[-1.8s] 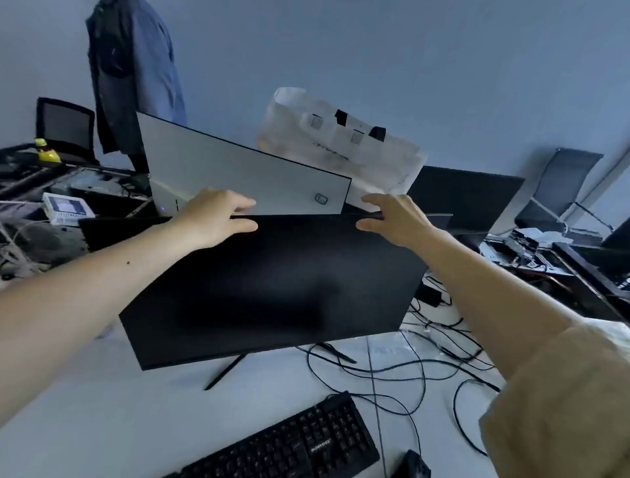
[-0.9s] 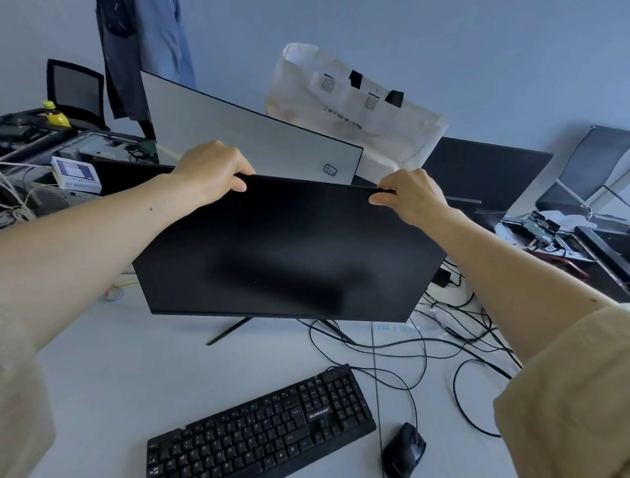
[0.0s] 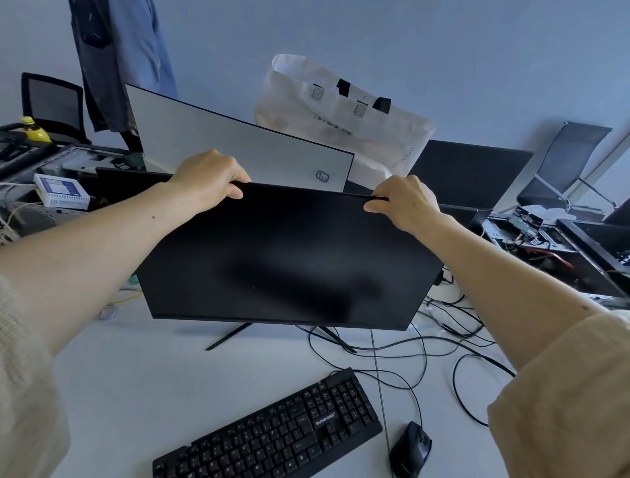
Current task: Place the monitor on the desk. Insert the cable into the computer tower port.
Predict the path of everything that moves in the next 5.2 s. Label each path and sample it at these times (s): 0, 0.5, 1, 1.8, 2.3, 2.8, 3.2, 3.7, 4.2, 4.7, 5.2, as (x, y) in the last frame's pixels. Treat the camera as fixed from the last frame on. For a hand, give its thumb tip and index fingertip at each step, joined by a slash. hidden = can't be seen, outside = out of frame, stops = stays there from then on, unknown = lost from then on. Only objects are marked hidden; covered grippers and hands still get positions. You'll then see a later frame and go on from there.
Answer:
black widescreen monitor: (281, 254) (280, 254) (287, 243) (287, 243) (287, 243) (287, 243) hidden hidden hidden hidden hidden
left hand: (241, 194)/(248, 185) (239, 194)/(246, 184) (270, 191)/(267, 154) (549, 275)/(543, 228) outside (592, 336)/(583, 303) (567, 325)/(566, 293) (556, 332)/(563, 290) (556, 331)/(561, 289) (549, 332)/(559, 291) (545, 331)/(559, 291)
right hand: (367, 203)/(378, 207) (366, 203)/(377, 206) (368, 206)/(380, 186) (616, 305)/(629, 285) outside (591, 352)/(593, 343) (551, 342)/(555, 342) (552, 337)/(546, 337) (548, 336)/(543, 332) (540, 349)/(540, 344) (538, 346)/(545, 343)

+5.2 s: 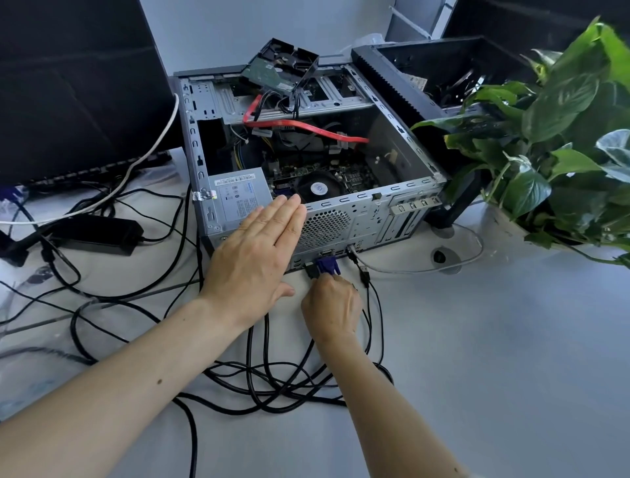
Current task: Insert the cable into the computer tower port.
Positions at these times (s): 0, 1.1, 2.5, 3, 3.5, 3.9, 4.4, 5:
thin black USB cable: (375, 294) (375, 294) (358, 262) (359, 259) (362, 261) (362, 275) (366, 281) (356, 268)
left hand: (287, 302)/(295, 208) (291, 303)/(297, 208) (323, 289)/(331, 192) (324, 287)/(334, 190) (322, 288)/(334, 191) (325, 297)/(336, 190) stops
right hand: (314, 310)/(316, 307) (319, 299)/(315, 297) (351, 270)/(357, 281) (349, 269)/(348, 274) (363, 267)/(358, 274) (371, 290)/(370, 302) (380, 310)/(374, 316) (376, 306)/(364, 285)

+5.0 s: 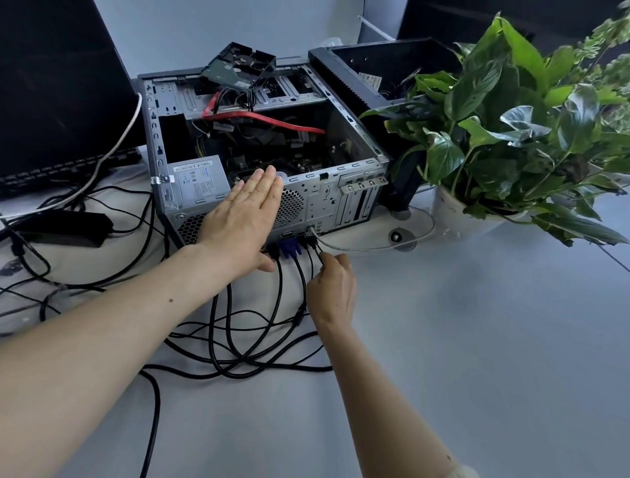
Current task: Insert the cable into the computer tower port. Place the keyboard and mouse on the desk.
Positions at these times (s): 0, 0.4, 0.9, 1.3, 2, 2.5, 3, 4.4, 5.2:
thin black USB cable: (321, 252) (321, 252) (322, 252) (315, 241) (312, 239) (311, 242) (311, 240) (326, 266) (326, 266)
left hand: (280, 272)/(280, 169) (278, 271)/(280, 169) (278, 270)/(279, 171) (277, 271)/(279, 170) (277, 269)/(280, 170) (279, 270)/(281, 170) (278, 269)/(280, 170) (147, 379)/(79, 257) unknown
right hand: (332, 279)/(321, 261) (331, 283)/(320, 266) (326, 273)/(318, 269) (312, 247)/(311, 256) (314, 255)/(308, 258) (311, 246)/(309, 257) (310, 244)/(308, 256) (167, 349)/(180, 272) unknown

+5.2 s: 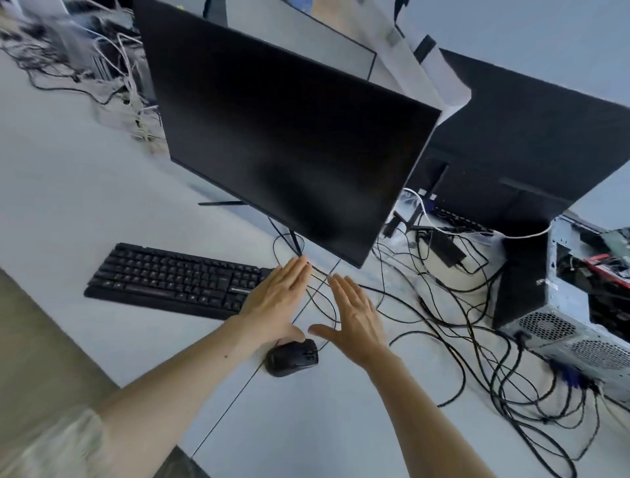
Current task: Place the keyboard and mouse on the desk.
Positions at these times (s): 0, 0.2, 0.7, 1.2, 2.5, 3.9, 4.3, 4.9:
black keyboard: (187, 283) (187, 283) (187, 283) (212, 307) (224, 271) (205, 253) stops
black wired mouse: (292, 358) (292, 358) (292, 358) (292, 358) (292, 358) (285, 348) (295, 331) (299, 312)
left hand: (314, 331)/(310, 256) (253, 321)/(254, 248) (187, 305)/(197, 242) (177, 305)/(197, 244) (190, 274)/(228, 227) (257, 335)/(290, 287) (260, 317)/(286, 278) (259, 318)/(284, 280)
right hand: (307, 325)/(331, 272) (254, 309)/(280, 257) (214, 306)/(237, 252) (210, 312)/(234, 254) (211, 292)/(253, 248) (282, 335)/(309, 354) (291, 328)/(315, 333) (295, 317)/(320, 316)

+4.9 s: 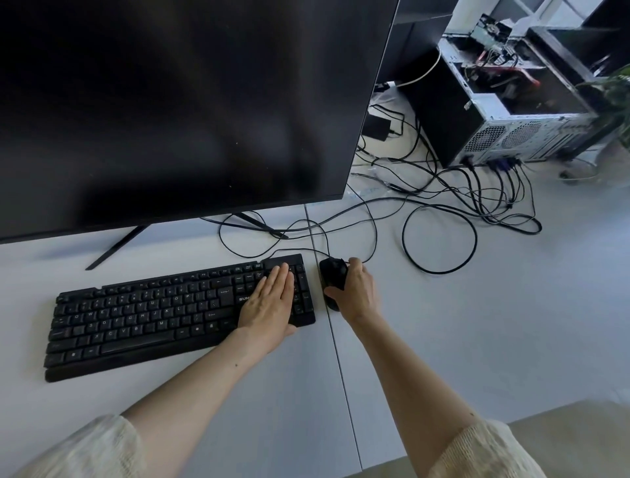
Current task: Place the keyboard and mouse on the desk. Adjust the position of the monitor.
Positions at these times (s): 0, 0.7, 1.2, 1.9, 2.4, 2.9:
black widescreen monitor: (177, 108) (177, 108) (177, 108) (177, 108) (172, 124) (174, 125)
left hand: (298, 319)/(289, 266) (284, 323)/(270, 268) (228, 307)/(180, 253) outside outside (1, 52)/outside
right hand: (328, 288)/(348, 268) (329, 288)/(341, 283) (329, 253)/(354, 231) outside outside outside

